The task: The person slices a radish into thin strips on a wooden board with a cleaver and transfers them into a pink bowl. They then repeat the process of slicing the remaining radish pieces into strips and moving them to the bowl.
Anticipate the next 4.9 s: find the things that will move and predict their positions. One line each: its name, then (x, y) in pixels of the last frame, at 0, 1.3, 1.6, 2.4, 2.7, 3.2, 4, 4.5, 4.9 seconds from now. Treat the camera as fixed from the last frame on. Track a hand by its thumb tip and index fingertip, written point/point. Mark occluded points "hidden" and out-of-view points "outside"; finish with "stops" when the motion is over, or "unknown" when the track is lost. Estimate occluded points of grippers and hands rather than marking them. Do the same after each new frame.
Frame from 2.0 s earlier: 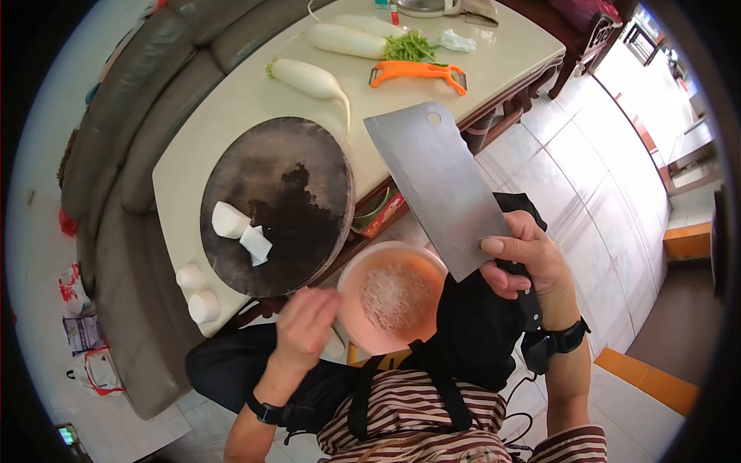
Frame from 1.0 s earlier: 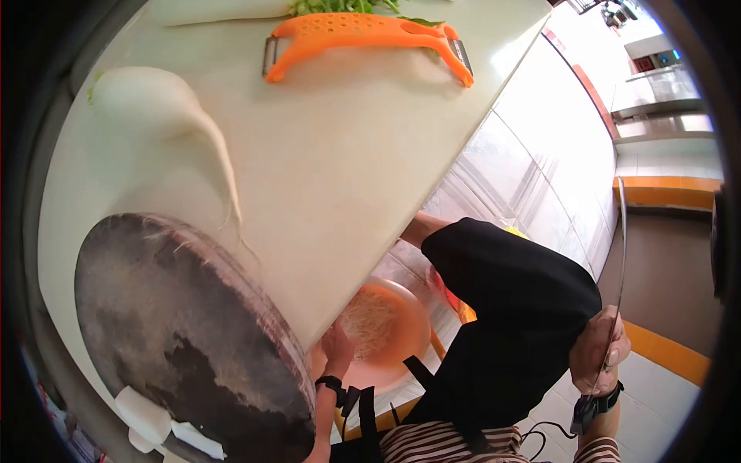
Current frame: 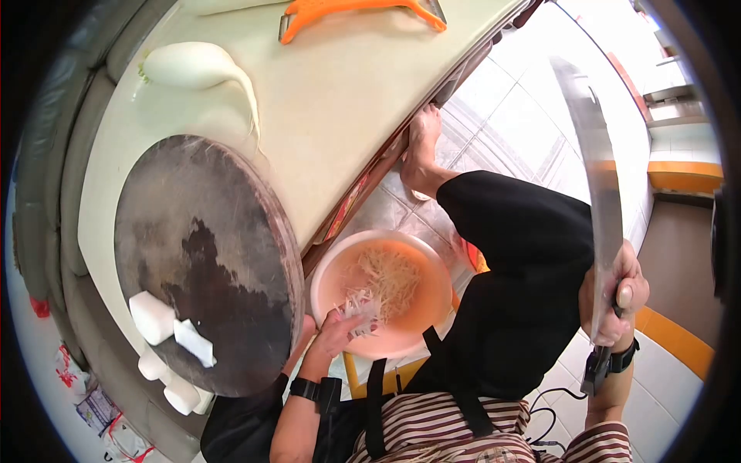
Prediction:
steel cleaver with black handle: (599, 185) (595, 201) (594, 204) (592, 208) (591, 194) (619, 169) (590, 204) (573, 214) (502, 203)
handful of shredded radish: (361, 310) (363, 300) (359, 299) (364, 304) (375, 294) stops
left hand: (364, 316)/(365, 300) (356, 307)/(356, 304) (355, 303)/(360, 301) (365, 313)/(361, 302) (366, 306)/(342, 299) (378, 291)/(363, 289) (356, 303)/(355, 299) (353, 302)/(348, 296) (357, 301)/(351, 291)
right hand: (625, 299)/(594, 256) (624, 291)/(591, 258) (624, 293)/(587, 258) (620, 298)/(582, 254) (623, 297)/(590, 253) (630, 291)/(622, 315) (624, 291)/(591, 257) (614, 300)/(575, 274) (583, 306)/(538, 285)

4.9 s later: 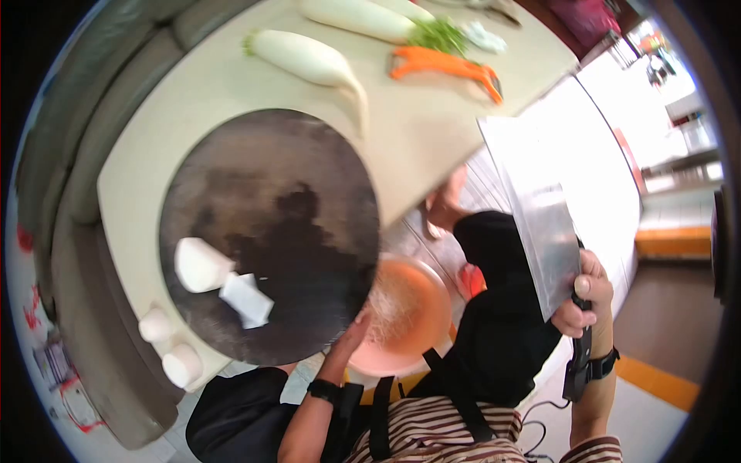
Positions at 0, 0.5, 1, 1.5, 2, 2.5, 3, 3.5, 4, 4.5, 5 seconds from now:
steel cleaver with black handle: (535, 218) (469, 191) (424, 273) (480, 261) (377, 306) (342, 326) (348, 329) (300, 303) (326, 324) (301, 306) (292, 311)
thin radish slice, cut into strips: (247, 299) (247, 299) (257, 298) (258, 309) (323, 307) (326, 296) (328, 289) stops
left hand: (369, 314)/(363, 305) (349, 389)/(354, 363) (265, 328)/(247, 299) (227, 324)/(219, 295) (312, 342)/(315, 321) (326, 355)/(333, 321) (323, 358)/(333, 330) (329, 357)/(334, 327) (327, 359)/(333, 331) (332, 352)/(333, 324) (331, 359)/(333, 332)
right hand: (581, 283)/(555, 266) (542, 266)/(509, 263) (493, 338)/(485, 335) (518, 326)/(512, 330) (457, 362)/(440, 335) (448, 389)/(418, 344) (450, 384)/(420, 340) (400, 357)/(381, 320) (430, 379)/(408, 337) (402, 364)/(381, 325) (396, 367)/(376, 326)

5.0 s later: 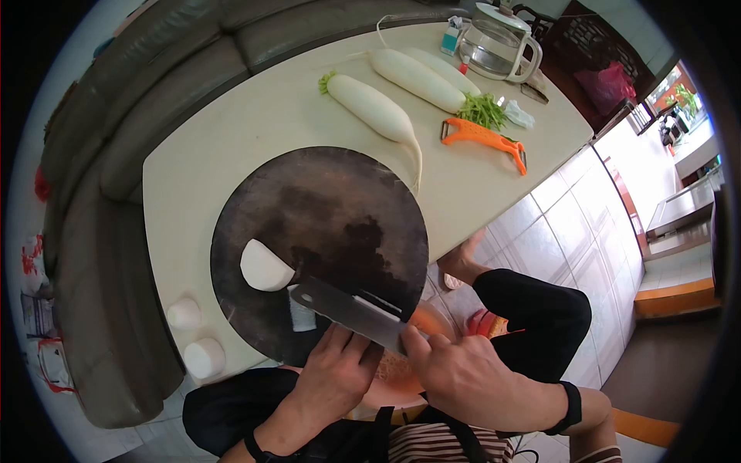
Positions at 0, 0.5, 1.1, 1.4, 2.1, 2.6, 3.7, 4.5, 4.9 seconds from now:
steel cleaver with black handle: (351, 315) (363, 320) (347, 301) (358, 317) (350, 312) (334, 311) (350, 306) (349, 308) (365, 328)
thin radish slice, cut into strips: (376, 308) (374, 312) (368, 308) (373, 312) (372, 315) (368, 311) (373, 312) (374, 313) (383, 322)
right hand: (430, 369)/(419, 333) (442, 379)/(430, 344) (420, 356)/(418, 332) (439, 374)/(423, 339) (432, 373)/(424, 344) (413, 365)/(398, 327) (429, 359)/(411, 327) (429, 363)/(411, 330) (438, 381)/(430, 353)

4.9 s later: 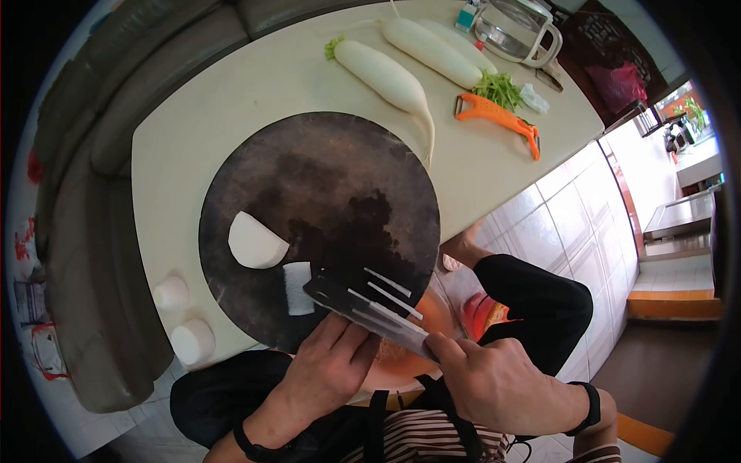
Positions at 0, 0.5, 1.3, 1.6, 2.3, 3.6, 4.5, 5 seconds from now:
steel cleaver with black handle: (370, 315) (358, 303) (360, 300) (360, 314) (358, 301) (375, 318) (374, 309) (384, 291)
thin radish slice, cut into strips: (388, 308) (383, 303) (386, 301) (384, 300) (386, 298) (390, 299) (391, 298) (388, 292)
right hand: (448, 376)/(441, 346) (437, 361)/(418, 326) (446, 361)/(428, 321) (449, 376)/(438, 344) (436, 363)/(423, 330) (451, 383)/(450, 359) (455, 372)/(449, 346) (456, 357)/(453, 331)

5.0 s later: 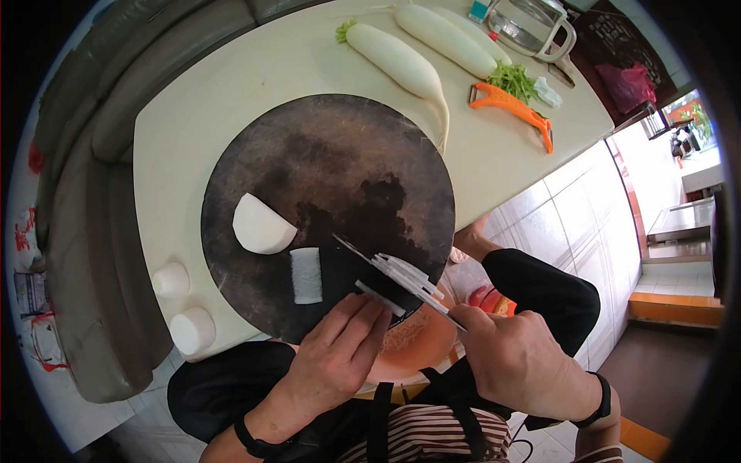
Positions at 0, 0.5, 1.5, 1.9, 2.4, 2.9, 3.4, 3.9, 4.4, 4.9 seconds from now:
steel cleaver with black handle: (397, 280) (389, 313) (395, 309) (361, 279) (415, 316) (476, 335) (428, 332) (460, 259) (522, 235) (554, 221)
thin radish slice, cut into strips: (399, 281) (409, 275) (409, 275) (409, 275) (409, 275) (409, 275) (409, 275) (409, 275) (409, 275) (419, 279)
small bunch of radish strips: hidden hidden hidden hidden hidden hidden (374, 353) (377, 314) (444, 357) hidden
left hand: (370, 345)/(383, 312) (367, 347)/(377, 320) (366, 346)/(379, 312) (368, 343)/(377, 314) (369, 341)/(382, 313) (360, 341)/(359, 318) (344, 319)/(389, 289) (365, 298)/(369, 268) (451, 365)/(450, 339) (437, 324)/(465, 276)
right hand: (470, 351)/(469, 324) (469, 376)/(464, 349) (470, 373)/(468, 353) (432, 353)/(433, 333) (464, 371)/(474, 362) (524, 378)/(515, 395) (489, 355)/(465, 362) (495, 311)/(482, 323) (539, 285)/(523, 294) (558, 272)/(542, 280)

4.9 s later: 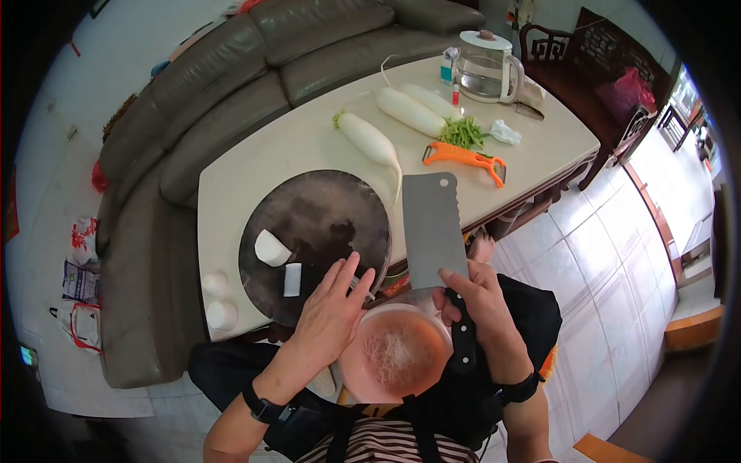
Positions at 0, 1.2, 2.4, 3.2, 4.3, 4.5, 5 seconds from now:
steel cleaver with black handle: (434, 230) (450, 236) (454, 241) (412, 279) (353, 305) (348, 305) (355, 303)
thin radish slice, cut into strips: (360, 286) (349, 292) (360, 305) hidden hidden hidden hidden
left hand: (356, 309)/(369, 274) (355, 337)/(367, 318) (367, 332)/(376, 315) (317, 334)/(324, 319) (316, 332)/(324, 304) stops
right hand: (446, 270)/(436, 279) (454, 276)/(448, 286) (452, 279)/(450, 292) (432, 340)/(427, 335) (375, 342)/(375, 335) (370, 341)/(367, 324) (375, 338)/(373, 327)

